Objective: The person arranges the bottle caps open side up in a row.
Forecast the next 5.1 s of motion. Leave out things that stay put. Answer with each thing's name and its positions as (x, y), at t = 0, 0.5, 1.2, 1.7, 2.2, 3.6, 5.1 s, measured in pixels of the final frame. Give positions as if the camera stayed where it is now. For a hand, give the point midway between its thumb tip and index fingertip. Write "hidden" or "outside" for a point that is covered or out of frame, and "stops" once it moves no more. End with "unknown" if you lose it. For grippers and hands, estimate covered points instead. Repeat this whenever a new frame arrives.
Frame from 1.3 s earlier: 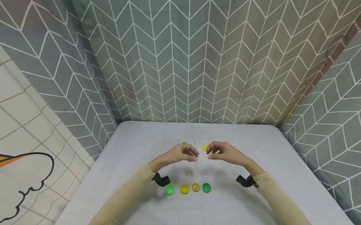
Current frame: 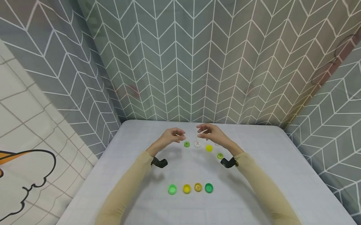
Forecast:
lime green bottle cap: (187, 144) (187, 144) (187, 145) (187, 144) (188, 141) (206, 155) (218, 189)
left hand: (184, 137) (181, 139) (185, 147) (185, 146) (188, 143) (206, 159) (210, 170)
right hand: (196, 133) (190, 138) (187, 146) (187, 145) (189, 142) (207, 158) (218, 170)

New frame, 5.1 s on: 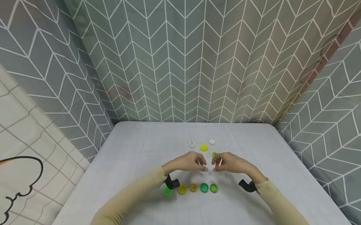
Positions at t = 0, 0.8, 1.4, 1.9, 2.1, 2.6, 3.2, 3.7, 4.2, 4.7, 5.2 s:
white printed bottle cap: (192, 144) (192, 144) (192, 144) (191, 145) (191, 143) (191, 145) (193, 143) (198, 147) (197, 151) (204, 153) (225, 170)
left hand: (205, 169) (187, 143) (188, 145) (189, 147) (189, 147) (190, 148) (192, 146) (196, 151) (197, 152) (204, 156) (225, 174)
right hand: (213, 169) (200, 140) (192, 141) (191, 144) (191, 145) (192, 147) (193, 144) (198, 149) (198, 152) (207, 155) (227, 172)

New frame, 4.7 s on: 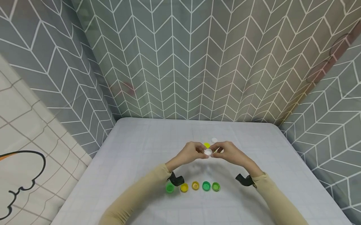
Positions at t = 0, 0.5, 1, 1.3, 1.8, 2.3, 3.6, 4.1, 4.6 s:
white printed bottle cap: (208, 152) (228, 169) (226, 183) stops
left hand: (208, 155) (228, 174) (225, 187) (225, 188) (226, 187) (219, 168) (204, 147) stops
right hand: (210, 155) (230, 172) (229, 182) (229, 184) (228, 181) (218, 165) (208, 146) stops

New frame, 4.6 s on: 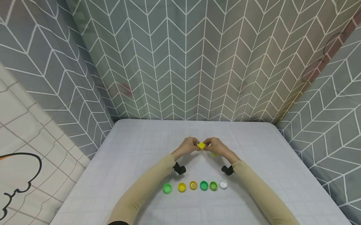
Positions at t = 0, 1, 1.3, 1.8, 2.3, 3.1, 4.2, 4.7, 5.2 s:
bright yellow bottle cap: (201, 146) (199, 146) (199, 147) (199, 148) (206, 148) (231, 171) (234, 184) stops
left hand: (200, 148) (197, 149) (198, 147) (198, 148) (205, 148) (231, 172) (232, 187) (233, 186) (222, 170)
right hand: (203, 148) (199, 148) (200, 147) (200, 149) (205, 150) (232, 176) (235, 187) (235, 186) (227, 170)

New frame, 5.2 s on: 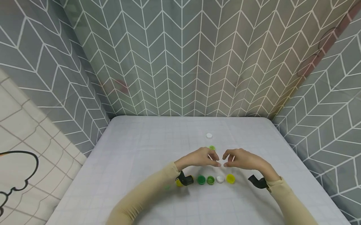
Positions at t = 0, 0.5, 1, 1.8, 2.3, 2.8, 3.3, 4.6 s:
left hand: (219, 165) (206, 146) (201, 138) (203, 135) (206, 138) (207, 138) (207, 139) (208, 134)
right hand: (224, 165) (223, 146) (218, 136) (212, 134) (210, 138) (210, 138) (209, 138) (211, 131)

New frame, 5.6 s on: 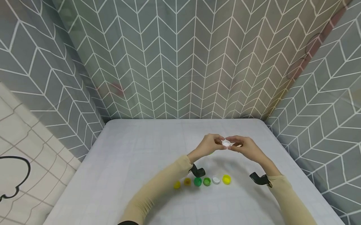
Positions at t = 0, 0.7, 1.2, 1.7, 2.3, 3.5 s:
plain white bottle cap: (226, 143) (238, 162) (239, 178) (237, 180) stops
left hand: (226, 145) (238, 166) (238, 182) (235, 185) (235, 181) (209, 145)
right hand: (227, 144) (241, 165) (241, 181) (240, 184) (237, 179) (216, 145)

